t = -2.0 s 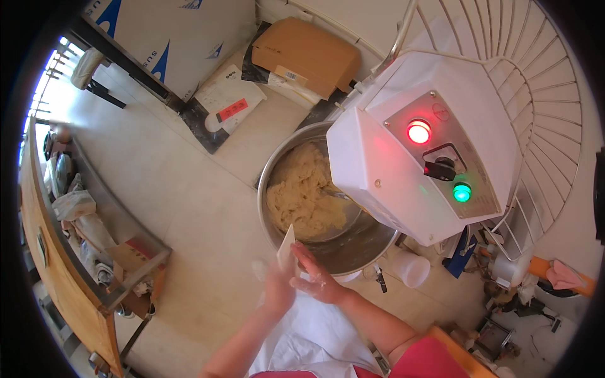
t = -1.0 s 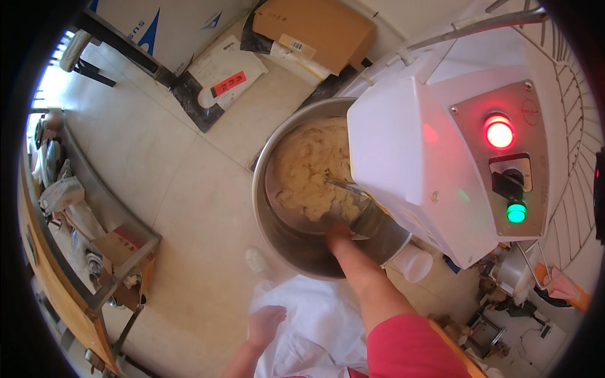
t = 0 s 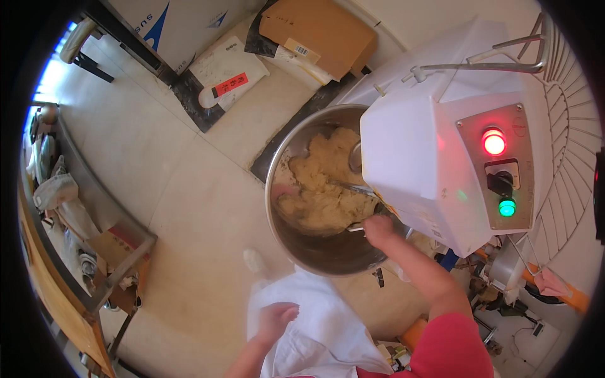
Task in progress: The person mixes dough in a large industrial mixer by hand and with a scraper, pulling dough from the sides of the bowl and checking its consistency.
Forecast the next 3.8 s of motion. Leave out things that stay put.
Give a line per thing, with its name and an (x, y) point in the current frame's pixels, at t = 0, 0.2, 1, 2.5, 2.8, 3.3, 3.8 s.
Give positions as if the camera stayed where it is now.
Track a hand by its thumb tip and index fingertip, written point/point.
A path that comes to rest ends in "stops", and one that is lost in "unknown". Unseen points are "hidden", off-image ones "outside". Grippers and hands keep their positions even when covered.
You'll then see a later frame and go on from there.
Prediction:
white plastic dough scraper: (359, 227) (331, 218) (330, 235) (353, 229) (333, 224) (303, 244) (276, 281)
left hand: (292, 310)/(294, 308) (295, 307)/(297, 304) (311, 283)/(321, 267) (302, 290)/(311, 277) (319, 290)/(328, 279) (312, 254)/(312, 247) (272, 296)/(274, 288)
right hand: (365, 231)/(366, 226) (340, 217)/(342, 211) (339, 234)/(339, 234) (341, 233)/(344, 233) (343, 220)/(348, 218) (317, 271)/(315, 251) (316, 206)/(313, 198)

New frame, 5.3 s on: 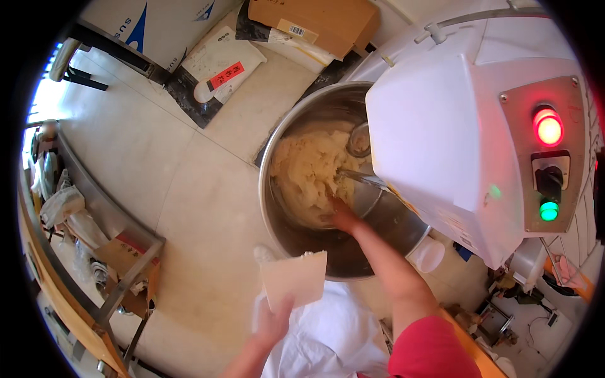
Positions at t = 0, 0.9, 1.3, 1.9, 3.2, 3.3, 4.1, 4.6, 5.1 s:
white plastic dough scraper: (295, 281) (265, 271) (267, 297) (276, 300) (283, 308) (285, 307) (288, 304) stops
pale yellow dough: (310, 173) (317, 161) (326, 162) (326, 180) (312, 173) (312, 173) (312, 173) (322, 161) (330, 163)
left hand: (289, 298)/(291, 290) (246, 276)/(249, 268) (252, 299)/(255, 294) (263, 306)/(264, 300) (272, 312)/(274, 309) (274, 312)/(275, 309) (277, 310)/(279, 305) (271, 308)/(273, 304) (273, 306)/(275, 303)
right hand: (320, 215)/(323, 191) (338, 245)/(343, 234) (341, 205)/(365, 184) (338, 226)/(350, 189) (325, 238)/(328, 215) (317, 246)/(316, 231) (348, 233)/(350, 233) (326, 208)/(341, 201) (356, 205)/(352, 188)

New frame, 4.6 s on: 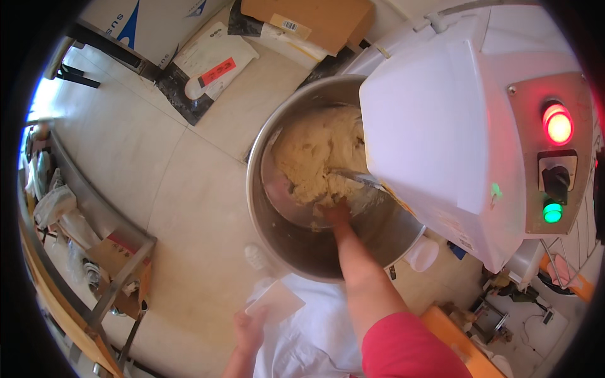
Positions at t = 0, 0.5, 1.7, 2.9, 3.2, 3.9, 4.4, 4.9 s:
white plastic dough scraper: (275, 303) (279, 301) (274, 305) (278, 263) (320, 236) (354, 189) (324, 209) (378, 229)
pale yellow dough: (320, 156) (328, 159) (313, 185) (310, 161) stops
left hand: (265, 308)/(267, 304) (267, 306)/(269, 303) (264, 310)/(267, 308) (278, 280)/(281, 272) (323, 291)/(311, 261) (283, 321)/(285, 305) (284, 326)/(289, 309) (296, 326)/(299, 309)
right hand: (322, 205)/(337, 198) (352, 203)/(349, 185) (332, 225)/(340, 196) (309, 300)/(301, 265) (334, 252)/(333, 242) (348, 202)/(350, 199) (333, 220)/(335, 218) (365, 240)/(366, 238)

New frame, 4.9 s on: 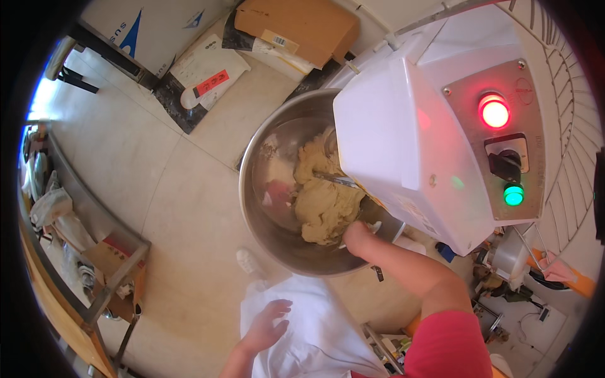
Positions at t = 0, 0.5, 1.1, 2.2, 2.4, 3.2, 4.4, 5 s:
white plastic dough scraper: (364, 232) (362, 231) (342, 227) (330, 200) (327, 200) (292, 255) (277, 299) (276, 301)
pale yellow dough: (325, 196) (325, 196) (325, 196) (325, 196) (325, 196) (325, 196) (303, 194) (294, 183)
left hand: (285, 324)/(288, 307) (288, 324)/(289, 307) (282, 322)/(283, 304) (273, 319)/(278, 300) (281, 319)/(286, 302) (276, 264)/(279, 267) (258, 312)/(264, 306) (257, 314)/(263, 307)
right hand: (351, 243)/(352, 241) (345, 242)/(346, 238) (350, 224)/(351, 224) (330, 206)/(333, 201) (332, 208)/(332, 204) (328, 245)/(337, 213) (318, 218)/(338, 203) (300, 205)/(321, 193)

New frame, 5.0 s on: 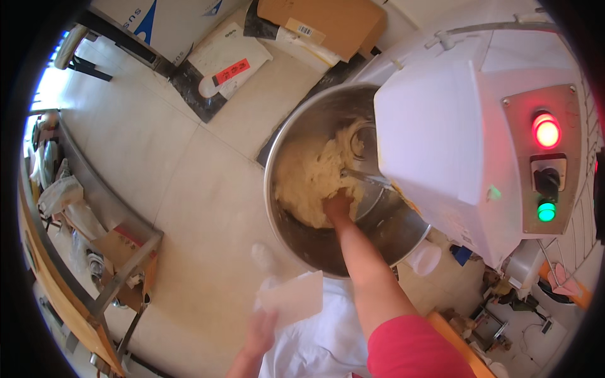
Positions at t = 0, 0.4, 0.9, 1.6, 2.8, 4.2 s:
white plastic dough scraper: (292, 299) (292, 297) (308, 256) (330, 213) (372, 204) (360, 223)
pale yellow dough: (315, 179) (314, 167) (329, 150) stops
left hand: (272, 312)/(278, 304) (271, 308)/(278, 303) (293, 270)/(302, 271) (279, 307)/(286, 300) (286, 311)/(292, 303) (287, 310)/(289, 300)
right hand: (319, 200)/(341, 189) (315, 213)/(327, 194) (328, 278)/(312, 260) (332, 222)/(335, 220) (372, 208)/(376, 202) (358, 226)/(359, 225)

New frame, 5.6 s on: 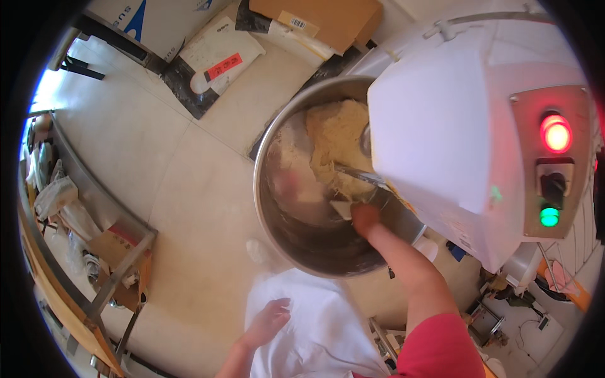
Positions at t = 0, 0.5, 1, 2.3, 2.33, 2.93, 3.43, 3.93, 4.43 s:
white plastic dough scraper: (344, 209) (380, 195) (388, 228) (339, 204) (338, 204) (339, 208) (345, 201) (328, 214) (346, 196)
right hand: (357, 213)/(357, 211) (380, 204)/(382, 197) (360, 243)/(361, 241) (347, 212)/(346, 212) (346, 213)/(345, 213) (352, 212)/(352, 211) (348, 205)/(351, 202) (338, 219)/(339, 217) (353, 201)/(361, 196)

